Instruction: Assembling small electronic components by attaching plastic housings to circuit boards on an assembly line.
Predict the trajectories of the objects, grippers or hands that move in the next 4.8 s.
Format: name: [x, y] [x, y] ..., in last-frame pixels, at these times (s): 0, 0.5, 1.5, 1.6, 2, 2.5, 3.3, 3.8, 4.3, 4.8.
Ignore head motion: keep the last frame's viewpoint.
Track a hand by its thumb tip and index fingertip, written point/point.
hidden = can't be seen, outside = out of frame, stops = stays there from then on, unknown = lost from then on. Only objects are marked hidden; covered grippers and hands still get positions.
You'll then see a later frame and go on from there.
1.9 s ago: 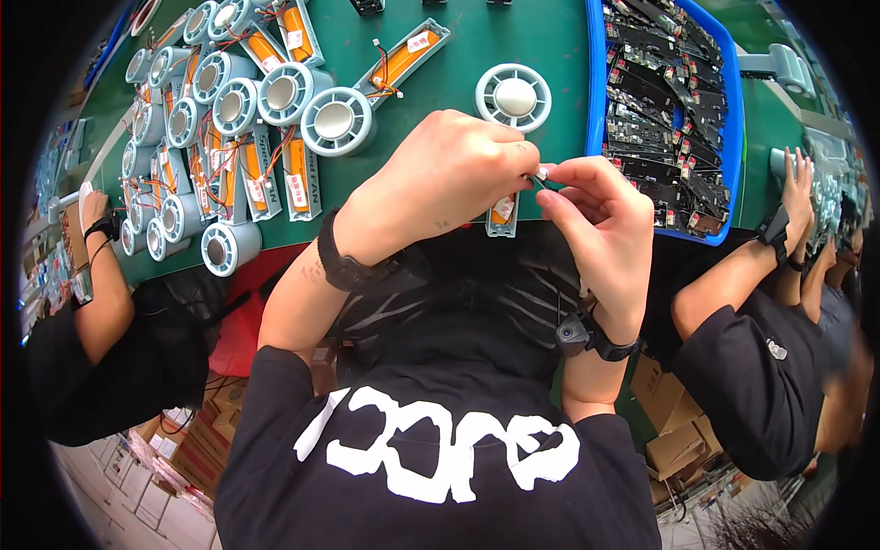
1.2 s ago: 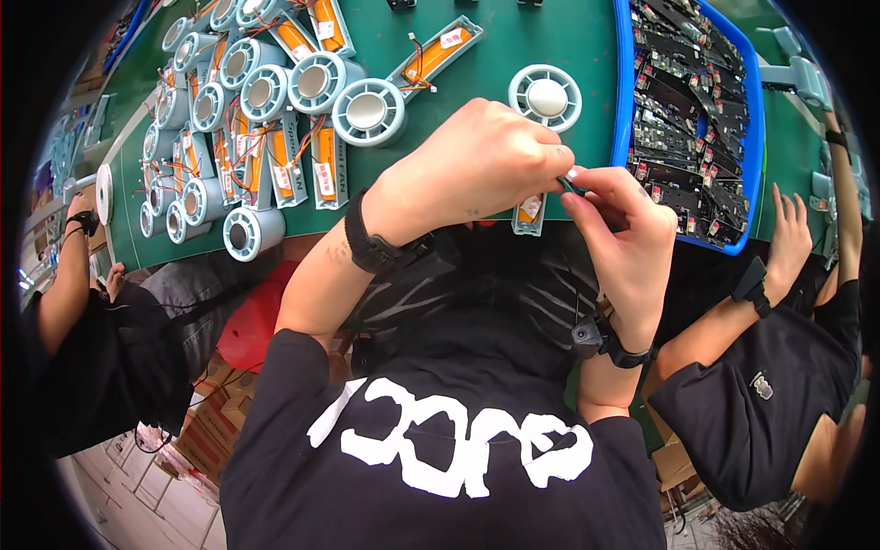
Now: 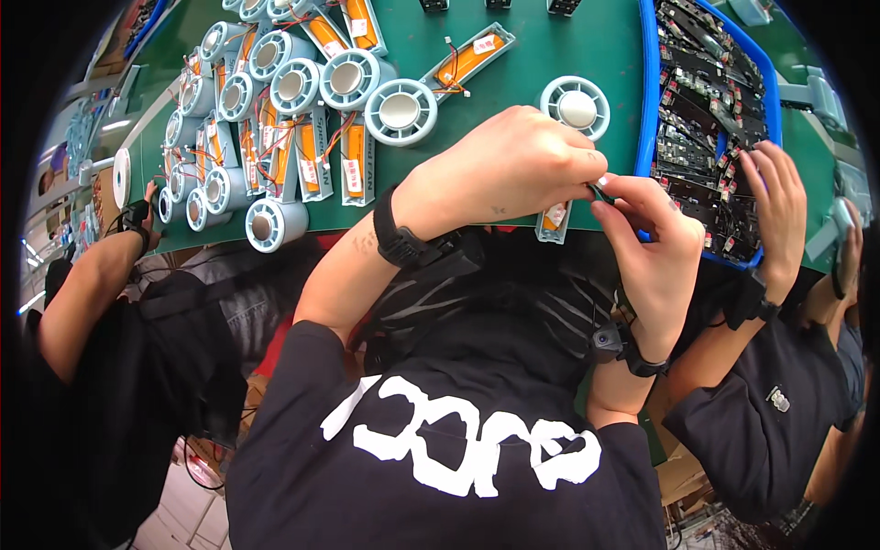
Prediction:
black circuit board: [601, 194] [593, 174] [585, 193] [587, 193] [597, 189] [585, 191] [581, 164] [581, 164] [582, 182] [569, 175]
left hand: [576, 186]/[576, 175] [564, 162]/[558, 145] [540, 161]/[553, 150] [542, 161]/[557, 147] [532, 197]/[553, 161] [533, 190]/[548, 143] [531, 185]/[555, 149] [530, 172]/[562, 153] [520, 178]/[548, 144] [524, 188]/[549, 162]
right hand: [597, 204]/[601, 185] [593, 184]/[602, 168] [579, 190]/[590, 168] [583, 185]/[593, 164] [585, 181]/[594, 157] [580, 194]/[588, 159] [604, 198]/[587, 163] [613, 192]/[588, 168] [582, 201]/[583, 162] [553, 193]/[579, 159]

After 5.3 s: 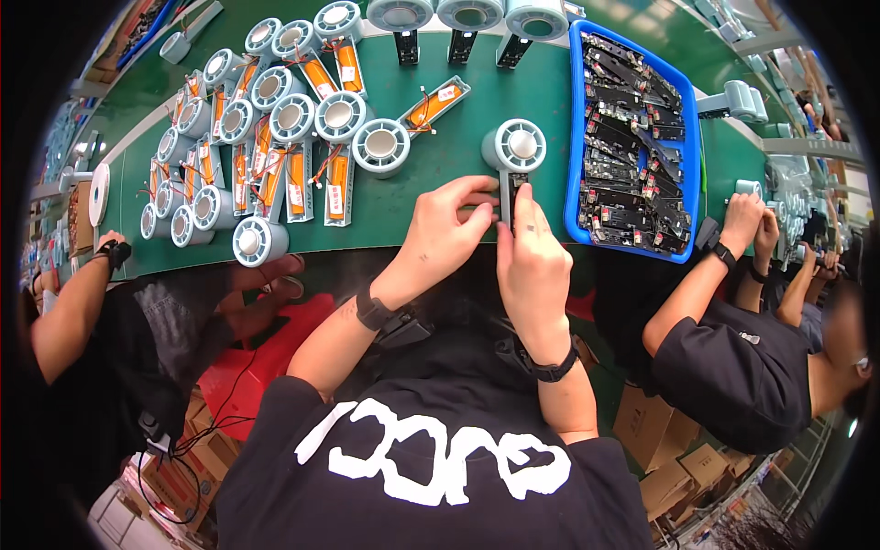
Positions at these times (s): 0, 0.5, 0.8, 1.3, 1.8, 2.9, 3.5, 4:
light blue fan housing with orange battery: [514, 179] [519, 192] [564, 181] [664, 77] outside hidden outside outside
black circuit board: [520, 197] [520, 228] [545, 221] [628, 121] outside hidden [709, 20] [709, 20]
light blue fan housing with orange battery: hidden hidden outside outside outside outside [551, 168] [513, 173]
left hand: [485, 207]/[496, 187] [503, 181]/[502, 166] [529, 179]/[520, 153] [532, 165]/[526, 153] [530, 185]/[518, 184] [544, 171]/[531, 173] [545, 143]/[535, 144] [487, 131]/[492, 123]
right hand: [502, 223]/[522, 185] [504, 233]/[525, 190] [510, 249]/[520, 219] [551, 164]/[554, 142] [618, 1]/[626, 5] [659, 10]/outside [582, 105]/[597, 101] [488, 134]/[539, 132]

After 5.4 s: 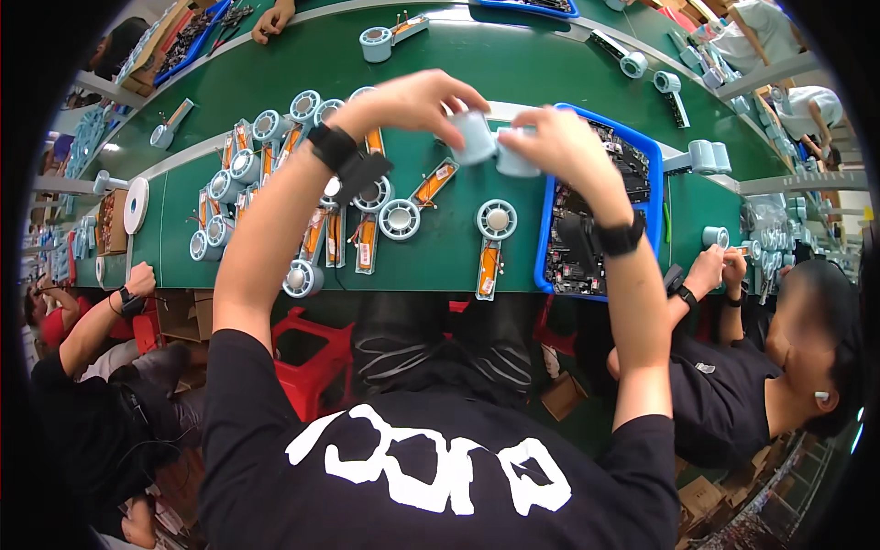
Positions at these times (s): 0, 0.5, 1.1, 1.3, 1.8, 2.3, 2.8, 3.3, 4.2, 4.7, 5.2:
black circuit board: hidden hidden hidden hidden hidden hidden hidden hidden [600, 257] [486, 307] [474, 306]
light blue fan with fitted circuit board: [470, 139] [435, 106] [431, 103] [433, 102] [436, 104] [438, 107] stops
light blue fan with fitted circuit board: [517, 154] [486, 120] stops
light blue fan with fitted circuit board: hidden hidden [566, 146] [562, 145] [540, 122] [529, 121] stops
left hand: [451, 147]/[482, 113] [432, 89]/[461, 80] [426, 78]/[453, 75] [425, 79]/[449, 80] [424, 75]/[451, 79] [426, 84]/[454, 82] [371, 131]/[386, 150] [451, 244]/[453, 239] [489, 255]/[496, 247] [461, 253]/[460, 250] [456, 263]/[458, 245]
right hand: [502, 139]/[519, 129] [461, 96]/[497, 97] [570, 159]/[563, 127] [568, 156]/[562, 122] [532, 124]/[532, 94] [518, 124]/[523, 92] [599, 216]/[600, 208] [597, 212]/[605, 199] [599, 250]/[598, 241] [499, 313]/[493, 299] [485, 308]/[472, 296]

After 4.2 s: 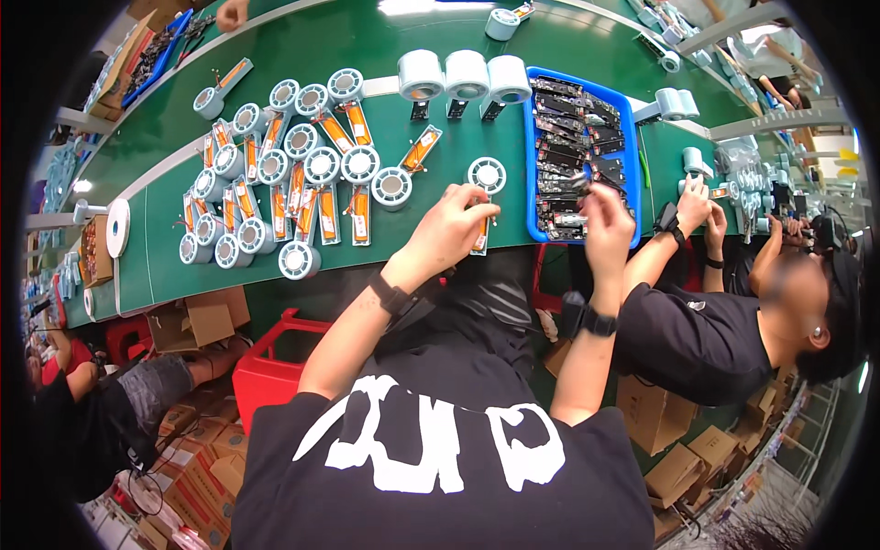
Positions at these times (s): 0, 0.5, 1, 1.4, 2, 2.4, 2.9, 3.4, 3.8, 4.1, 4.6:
black circuit board: [588, 203] [486, 263] [475, 262] [438, 254] [443, 219] [451, 211] [452, 215] [443, 215] [467, 228] [441, 218] [449, 218]
left hand: [483, 212]/[489, 203] [454, 215]/[453, 213] [451, 225]/[450, 208] [456, 267]/[460, 239] [454, 221]/[456, 199] [458, 216]/[458, 193] [461, 223]/[459, 197] [442, 203]/[430, 179] [466, 239]/[464, 220] [455, 226]/[457, 207] [457, 222]/[462, 195]
right hand: [587, 196]/[585, 188] [500, 268]/[492, 254] [486, 263]/[472, 252] [489, 245]/[486, 230] [480, 222]/[477, 210] [477, 209]/[476, 198] [473, 209]/[473, 203] [475, 208]/[475, 202] [483, 210]/[478, 199] [476, 208]/[477, 203] [469, 210]/[472, 207]

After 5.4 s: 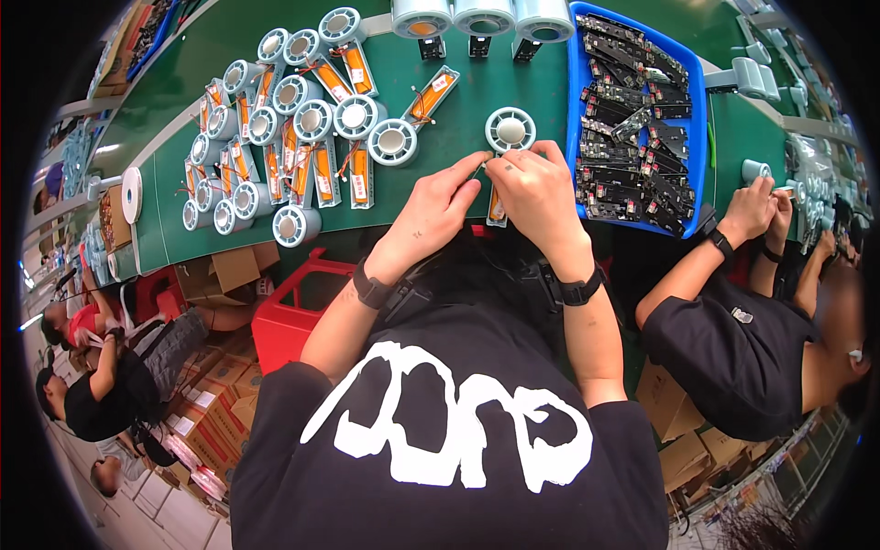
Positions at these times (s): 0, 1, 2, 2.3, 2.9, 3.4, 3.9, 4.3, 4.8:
black circuit board: [477, 173] [484, 175] [534, 210] [556, 205] [547, 186] [537, 187] stops
left hand: [473, 184]/[487, 152] [480, 194]/[492, 165] [491, 189]/[508, 169] [504, 189]/[518, 179] [522, 181]/[522, 170] [521, 180]/[522, 167] [515, 183]/[523, 168] stops
right hand: [495, 172]/[497, 172] [501, 179]/[500, 175] [534, 213]/[540, 172] [548, 204]/[549, 172] [541, 195]/[542, 166] [529, 200]/[537, 168] stops

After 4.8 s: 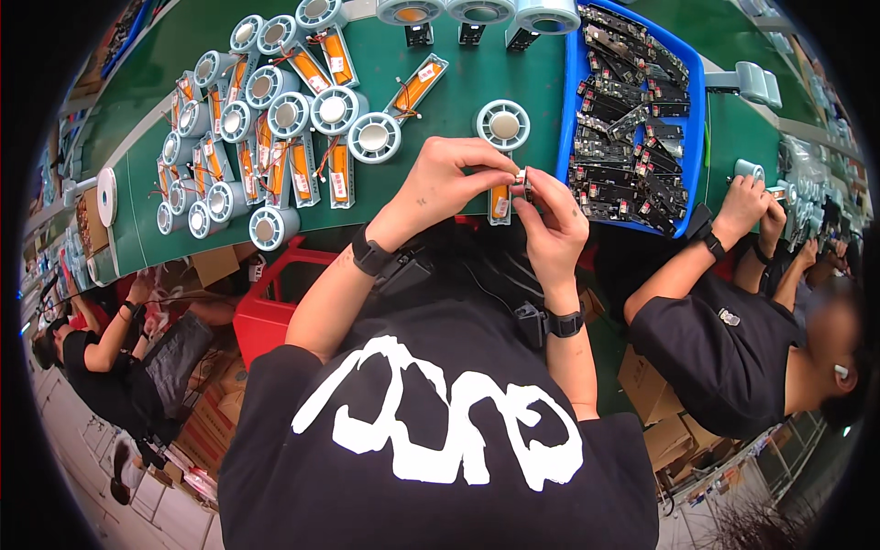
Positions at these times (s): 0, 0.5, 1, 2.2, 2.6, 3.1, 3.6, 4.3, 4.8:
black circuit board: [524, 186] [505, 189] [509, 173] [528, 174] [531, 175] [528, 173] [530, 176] [527, 188] [534, 182]
left hand: [504, 179]/[511, 169] [494, 181]/[501, 169] [496, 168]/[501, 152] [501, 183]/[515, 169] [499, 183]/[511, 177] [498, 183]/[512, 173] [507, 180]/[511, 174] [511, 180]/[509, 173] [518, 178]/[519, 172]
right hand: [516, 200]/[527, 170] [502, 205]/[507, 178] [509, 194]/[508, 164] [518, 177]/[530, 158] [518, 182]/[529, 165] [515, 178]/[529, 161] [531, 178]/[537, 162] [526, 197]/[528, 176] [534, 191]/[534, 172]

